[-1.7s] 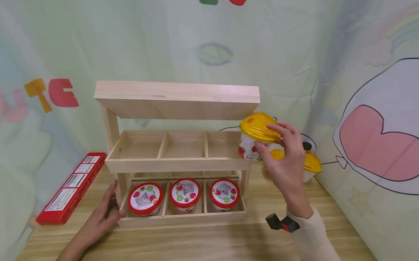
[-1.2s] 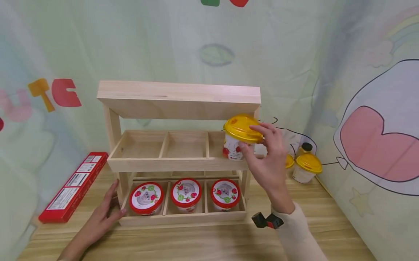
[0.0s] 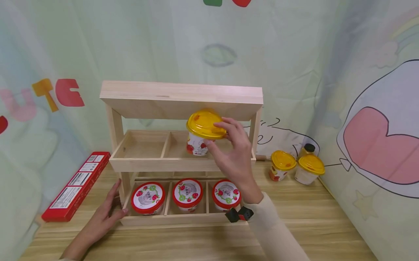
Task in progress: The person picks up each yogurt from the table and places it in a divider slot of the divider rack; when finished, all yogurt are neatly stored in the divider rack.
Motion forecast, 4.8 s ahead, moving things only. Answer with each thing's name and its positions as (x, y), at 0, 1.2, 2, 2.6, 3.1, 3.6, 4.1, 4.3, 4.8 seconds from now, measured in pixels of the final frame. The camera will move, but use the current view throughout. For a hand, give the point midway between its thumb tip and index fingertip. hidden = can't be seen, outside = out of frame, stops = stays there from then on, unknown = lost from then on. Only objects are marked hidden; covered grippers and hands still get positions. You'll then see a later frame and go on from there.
yellow-lidded strawberry yogurt cup: (204, 133) (161, 132) (142, 134) (137, 139) stops
right hand: (203, 133) (161, 133) (142, 136) (137, 143) (136, 142) (143, 141) (172, 138) (185, 135) (221, 129)

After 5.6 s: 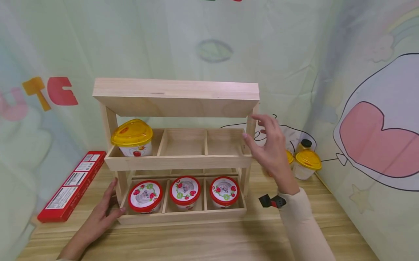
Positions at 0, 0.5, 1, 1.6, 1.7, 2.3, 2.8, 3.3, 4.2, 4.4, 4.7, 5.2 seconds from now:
yellow-lidded peach yogurt cup: (287, 160) (287, 160) (287, 160) (287, 160) (287, 160) (287, 160) (277, 160) (277, 161) (277, 162) (277, 160) (277, 156) (281, 152)
right hand: (239, 126) (247, 128) (253, 131) (260, 140) (262, 141) (266, 147) (266, 155) (265, 159) (266, 160) (267, 158) (267, 154) (270, 149)

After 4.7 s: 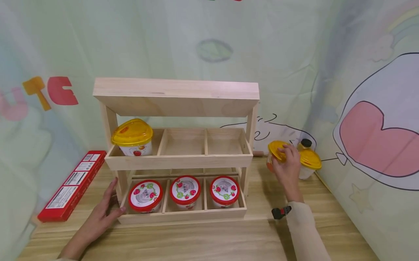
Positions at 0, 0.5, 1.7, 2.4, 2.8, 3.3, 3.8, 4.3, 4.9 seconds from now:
yellow-lidded peach yogurt cup: (277, 156) (281, 151) (283, 139) (283, 135) (276, 134) (263, 134) (251, 130) (235, 128) (217, 128)
right hand: (268, 153) (270, 149) (275, 138) (276, 136) (269, 136) (255, 137) (243, 132) (227, 130) (210, 129)

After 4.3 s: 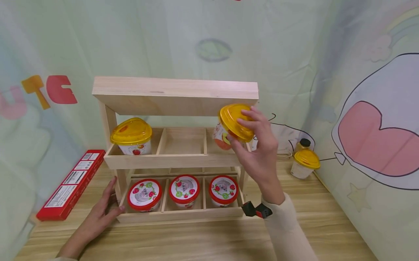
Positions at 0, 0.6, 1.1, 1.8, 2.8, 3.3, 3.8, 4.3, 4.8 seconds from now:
yellow-lidded peach yogurt cup: (234, 127) (216, 128) (201, 128) (184, 134) (180, 136) stops
right hand: (226, 129) (209, 128) (194, 129) (176, 138) (177, 136) (197, 135) (217, 135) (236, 135) (255, 134)

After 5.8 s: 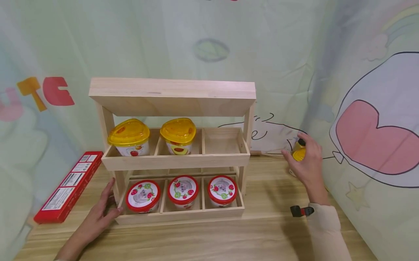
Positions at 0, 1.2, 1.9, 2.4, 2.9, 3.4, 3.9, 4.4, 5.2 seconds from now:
yellow-lidded white yogurt cup: (300, 159) (302, 162) (301, 162) (302, 161) (301, 152) (302, 143) (303, 134) (297, 132) (270, 129)
right hand: (282, 143) (291, 155) (291, 159) (292, 156) (291, 147) (291, 139) (290, 133) (285, 132) (256, 129)

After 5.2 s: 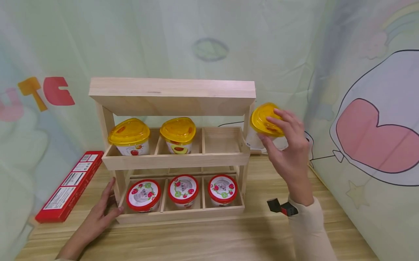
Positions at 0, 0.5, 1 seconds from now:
yellow-lidded white yogurt cup: (264, 127) (246, 127) (229, 131)
right hand: (256, 128) (236, 128) (218, 133)

